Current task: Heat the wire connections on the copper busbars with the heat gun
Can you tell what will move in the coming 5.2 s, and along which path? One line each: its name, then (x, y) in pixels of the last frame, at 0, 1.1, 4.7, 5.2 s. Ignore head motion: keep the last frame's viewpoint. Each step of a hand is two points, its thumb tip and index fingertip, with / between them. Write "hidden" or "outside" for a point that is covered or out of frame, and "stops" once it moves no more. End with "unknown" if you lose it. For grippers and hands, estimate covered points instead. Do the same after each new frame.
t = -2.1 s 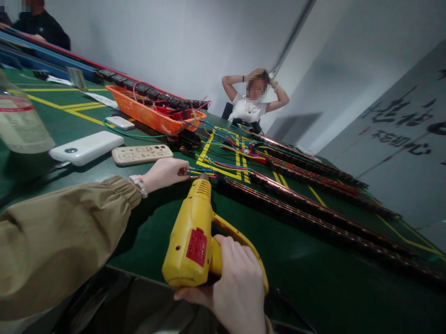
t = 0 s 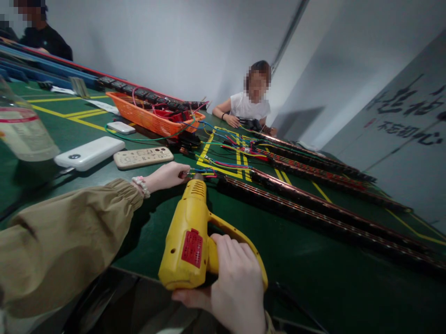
yellow heat gun: (193, 235) (206, 234) (191, 235) (186, 236)
right hand: (170, 301)/(210, 245) (190, 288)/(225, 243) (168, 302)/(211, 241) (163, 310)/(207, 242)

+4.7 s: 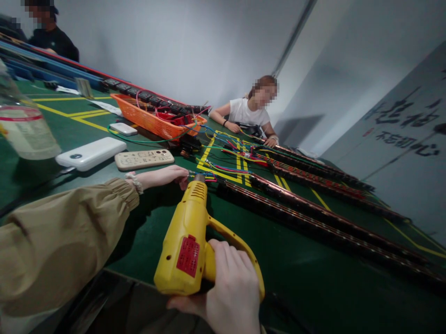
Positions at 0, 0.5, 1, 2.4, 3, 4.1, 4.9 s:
yellow heat gun: (190, 239) (185, 240) (200, 240) (185, 239) (186, 239) (195, 237) (189, 238)
right hand: (164, 309)/(209, 247) (159, 318)/(206, 247) (192, 281)/(219, 246) (158, 313)/(206, 247) (157, 313)/(206, 247) (170, 295)/(214, 246) (161, 307)/(209, 246)

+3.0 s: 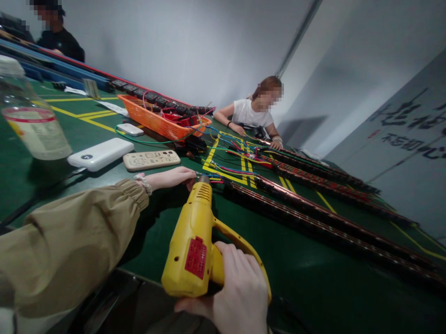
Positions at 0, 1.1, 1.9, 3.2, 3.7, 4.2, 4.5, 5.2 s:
yellow heat gun: (196, 240) (205, 239) (199, 240) (208, 237) (203, 237) (199, 233) (197, 233) (204, 232)
left hand: (199, 175)/(193, 185) (199, 176)/(194, 187) (200, 177)/(195, 186) (204, 178)/(199, 177) (203, 179)/(196, 182) stops
right hand: (172, 314)/(216, 249) (183, 296)/(223, 248) (175, 308)/(218, 248) (192, 288)/(228, 248) (181, 303)/(221, 246) (201, 264)/(216, 242) (188, 281)/(214, 238) (220, 268)/(234, 253)

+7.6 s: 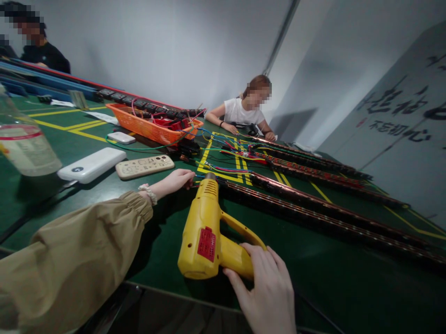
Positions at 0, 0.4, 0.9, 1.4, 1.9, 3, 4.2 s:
yellow heat gun: (206, 231) (209, 230) (205, 231) (197, 228) (196, 229) (207, 229) (199, 230)
right hand: (227, 266)/(240, 249) (229, 267)/(242, 251) (225, 267)/(237, 251) (217, 266)/(230, 246) (216, 263)/(230, 247) (227, 266)/(240, 250) (221, 264)/(234, 246)

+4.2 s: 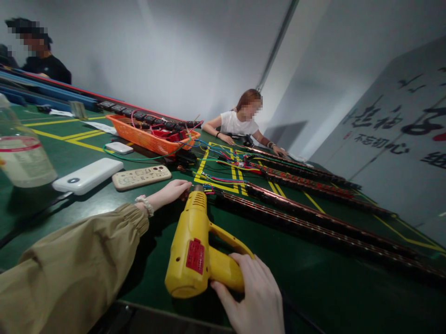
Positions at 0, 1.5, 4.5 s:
yellow heat gun: (194, 243) (188, 240) (231, 284)
copper busbar with colored wires: (304, 232) (304, 232) (382, 250)
left hand: (196, 184)/(189, 192) (196, 183)/(192, 191) (285, 227)/(279, 212)
right hand: (216, 278)/(230, 259) (211, 276)/(222, 258) (257, 315)/(256, 278)

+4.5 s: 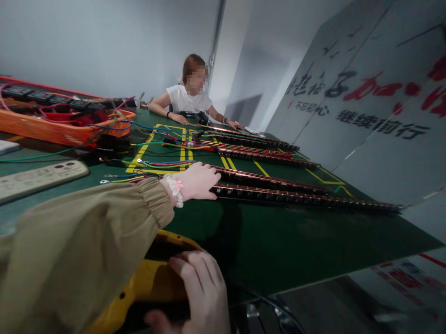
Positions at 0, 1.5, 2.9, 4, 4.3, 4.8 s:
yellow heat gun: (143, 281) (131, 219) stops
copper busbar with colored wires: (286, 198) (261, 173) (264, 140) (246, 155) stops
copper busbar with colored wires: (268, 182) (268, 182) (268, 182) (268, 182) (268, 182) (251, 180)
left hand: (219, 197)/(216, 184) (215, 165)/(212, 156) (201, 118)/(216, 115) (167, 145)/(180, 141) (169, 146)/(179, 140) (175, 155)/(180, 149)
right hand: (150, 312)/(171, 264) (275, 194)/(268, 195) unknown

